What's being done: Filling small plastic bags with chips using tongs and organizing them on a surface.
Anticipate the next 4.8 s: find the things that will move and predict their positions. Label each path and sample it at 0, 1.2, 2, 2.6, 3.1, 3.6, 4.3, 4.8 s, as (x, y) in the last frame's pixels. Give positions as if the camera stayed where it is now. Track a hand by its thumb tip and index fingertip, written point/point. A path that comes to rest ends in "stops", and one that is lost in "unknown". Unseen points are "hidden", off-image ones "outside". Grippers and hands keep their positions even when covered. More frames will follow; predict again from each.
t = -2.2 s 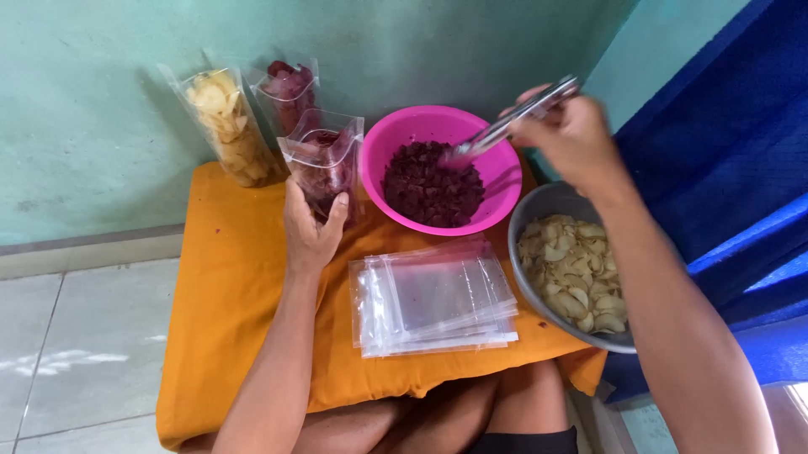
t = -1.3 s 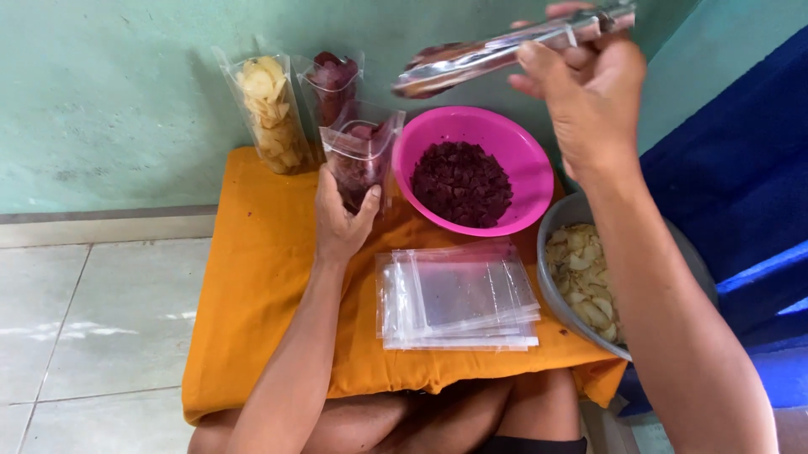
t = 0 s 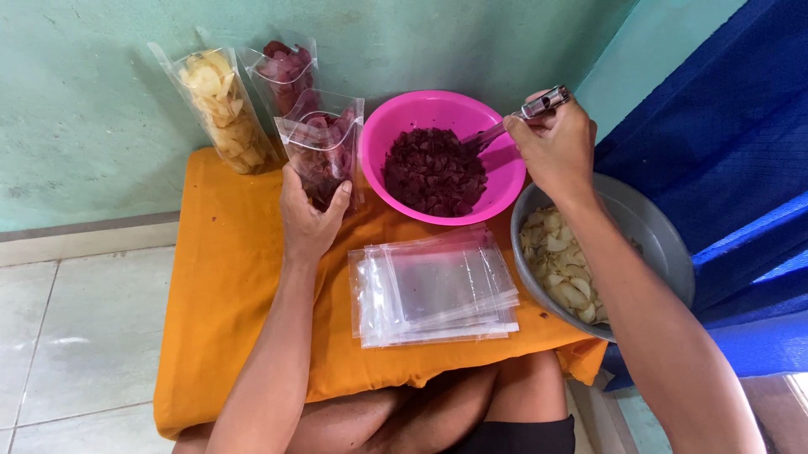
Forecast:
metal tongs: (511, 124) (412, 66) (492, 147) (466, 215) (458, 212) stops
clear bag of purple chips: (322, 153) (314, 159) (316, 157) (296, 156) (187, 150) (188, 143) (188, 143) (210, 172)
left hand: (354, 184)/(323, 164) (348, 189)/(319, 160) (359, 189)/(316, 156) (338, 185)/(286, 153) (243, 175)/(184, 155) (255, 177)/(172, 150) (252, 178)/(170, 151) (189, 199)/(170, 195)
right hand: (513, 117)/(529, 102) (422, 71)/(443, 24) (482, 156)/(509, 136) (462, 244)/(467, 212) (332, 267)/(324, 246) (328, 237)/(321, 219) (330, 238)/(325, 221) (341, 223)/(326, 217)

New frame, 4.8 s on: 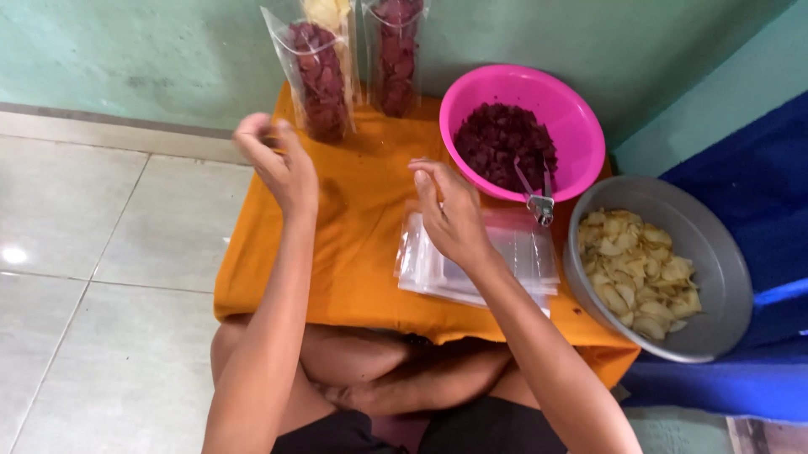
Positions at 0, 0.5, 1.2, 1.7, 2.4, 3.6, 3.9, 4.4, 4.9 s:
empty clear plastic bag: (490, 252) (490, 252) (485, 251) (455, 230) (395, 217) (396, 232) (393, 219) (395, 238) (400, 224)
left hand: (283, 122)/(267, 114) (425, 256)/(419, 224) (433, 275)/(429, 228) (465, 255)/(414, 167) (440, 270)/(483, 196) (345, 178)/(360, 183) (308, 234)/(322, 154) (352, 219)/(326, 163) (329, 199)/(330, 180)
right hand: (421, 175)/(407, 167) (424, 293)/(451, 242) (484, 263)/(472, 247) (477, 293)/(456, 254) (463, 242)/(440, 221) (422, 272)/(428, 216) (422, 279)/(436, 207) (427, 291)/(431, 221) (421, 275)/(439, 215)

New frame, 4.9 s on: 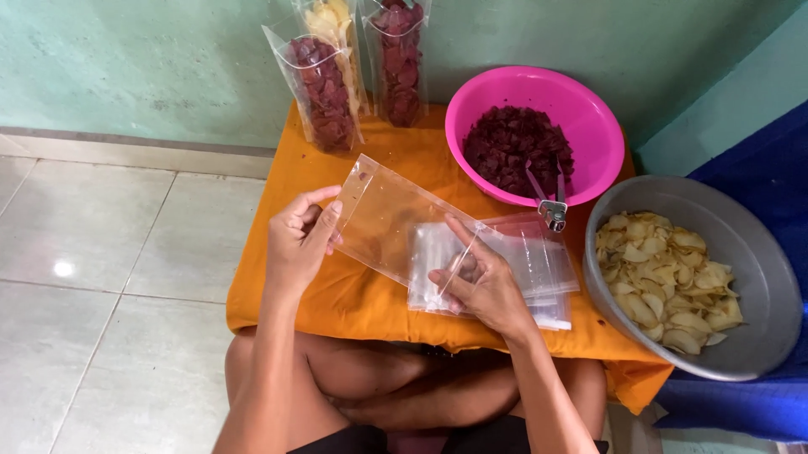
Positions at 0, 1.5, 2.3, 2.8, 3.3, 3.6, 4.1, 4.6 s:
metal tongs: (548, 195) (553, 159) (531, 99) (616, 98) (478, 169) (468, 185) (456, 218) (449, 216)
empty clear plastic bag: (409, 230) (419, 162) (414, 140) (421, 149) (428, 181) (419, 180) (438, 208) (439, 198)
left hand: (337, 207)/(338, 188) (462, 195)/(432, 100) (457, 172)/(403, 99) (465, 183)/(415, 104) (490, 223)/(446, 140) (342, 142)/(366, 131) (379, 145)/(405, 145) (398, 157)/(389, 147)
right hand: (432, 280)/(450, 219) (548, 185)/(564, 130) (519, 120)/(536, 89) (620, 99)/(648, 75) (469, 185)/(486, 156) (465, 205)/(497, 183) (476, 257)/(491, 221) (458, 241)/(471, 222)

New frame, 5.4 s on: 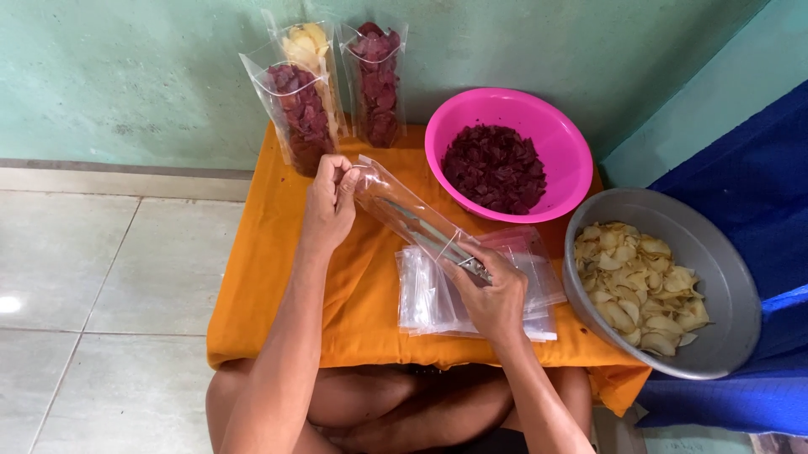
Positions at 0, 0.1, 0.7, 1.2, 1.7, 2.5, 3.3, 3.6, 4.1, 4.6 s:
metal tongs: (432, 237) (432, 239) (422, 236) (421, 234) (413, 235) (420, 231) (409, 230) (402, 238) (402, 240) (413, 235)
empty clear plastic bag: (412, 214) (412, 215) (417, 218) (415, 218) (404, 224) (403, 221) (397, 224) (394, 225) (387, 230) (396, 230)
left hand: (353, 168)/(353, 174) (354, 168)/(355, 173) (378, 179)/(383, 174) (377, 180)/(383, 179) (358, 173)/(365, 179) (357, 175)/(362, 179) (341, 167)/(360, 181) (334, 165)/(362, 182) (353, 173)/(360, 183) (363, 176)/(374, 169)
right hand: (444, 262)/(457, 245) (443, 262)/(455, 246) (439, 258)/(443, 240) (437, 259)/(442, 240) (427, 258)/(433, 238) (433, 257)/(441, 232) (425, 254)/(430, 233) (416, 262)/(419, 238) (422, 268)/(425, 245) (428, 265)/(433, 241)

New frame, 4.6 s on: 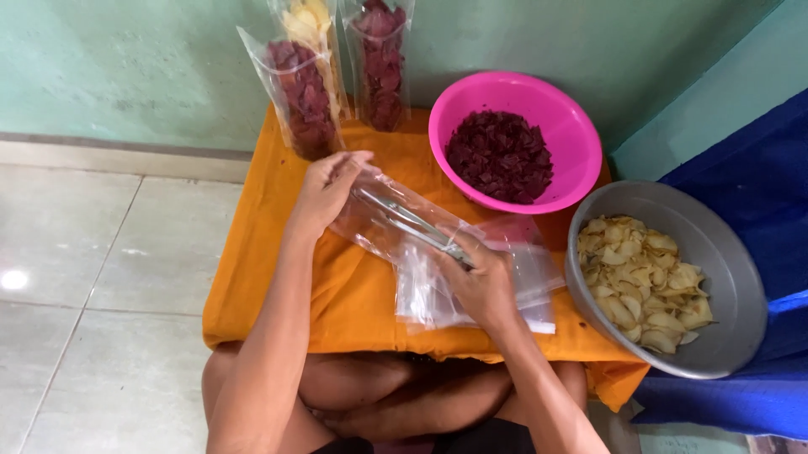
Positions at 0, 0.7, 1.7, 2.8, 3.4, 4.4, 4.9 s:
metal tongs: (413, 224) (450, 225) (447, 224) (545, 214) (561, 186) (494, 227) (475, 241)
empty clear plastic bag: (395, 218) (452, 230) (447, 216) (420, 189) (390, 201) (440, 213) (448, 229)
left hand: (363, 162)/(374, 154) (435, 246)/(440, 183) (387, 173)/(390, 178) (438, 205)/(415, 158) (428, 205)/(373, 158) (471, 228)/(448, 165) (394, 168)/(407, 177)
right hand: (428, 255)/(433, 231) (474, 247)/(481, 242) (472, 251)/(482, 239) (557, 242)/(583, 205) (566, 217)/(603, 193) (495, 251)/(508, 219) (480, 262)/(495, 242)

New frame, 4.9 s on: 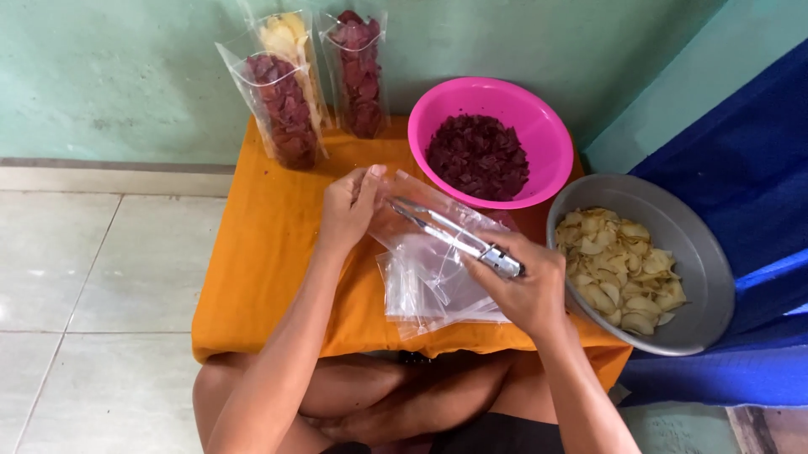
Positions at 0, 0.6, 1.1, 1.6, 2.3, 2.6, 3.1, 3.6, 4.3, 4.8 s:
metal tongs: (454, 236) (432, 233) (424, 249) (423, 247) (424, 242) (423, 244) (423, 243) (420, 252) (420, 252) (427, 235)
empty clear plastic bag: (429, 227) (415, 237) (397, 239) (401, 239) (404, 239) (400, 240) (401, 239) (393, 245) (396, 245) (404, 234)
left hand: (375, 171)/(389, 180) (382, 190)/(385, 177) (367, 191)/(368, 172) (363, 209)/(345, 184) (355, 203)/(363, 189) (355, 201)/(360, 201) (355, 205)/(362, 196) (350, 211)/(358, 208) (354, 210)/(355, 205) (345, 193)/(350, 195)
right hand: (461, 255)/(473, 235) (449, 257)/(453, 237) (440, 269)/(447, 253) (444, 269)/(452, 255) (442, 265)/(447, 249) (437, 264)/(444, 250) (435, 266)/(441, 247) (436, 275)/(441, 258) (437, 271)/(440, 254) (446, 259)/(459, 236)

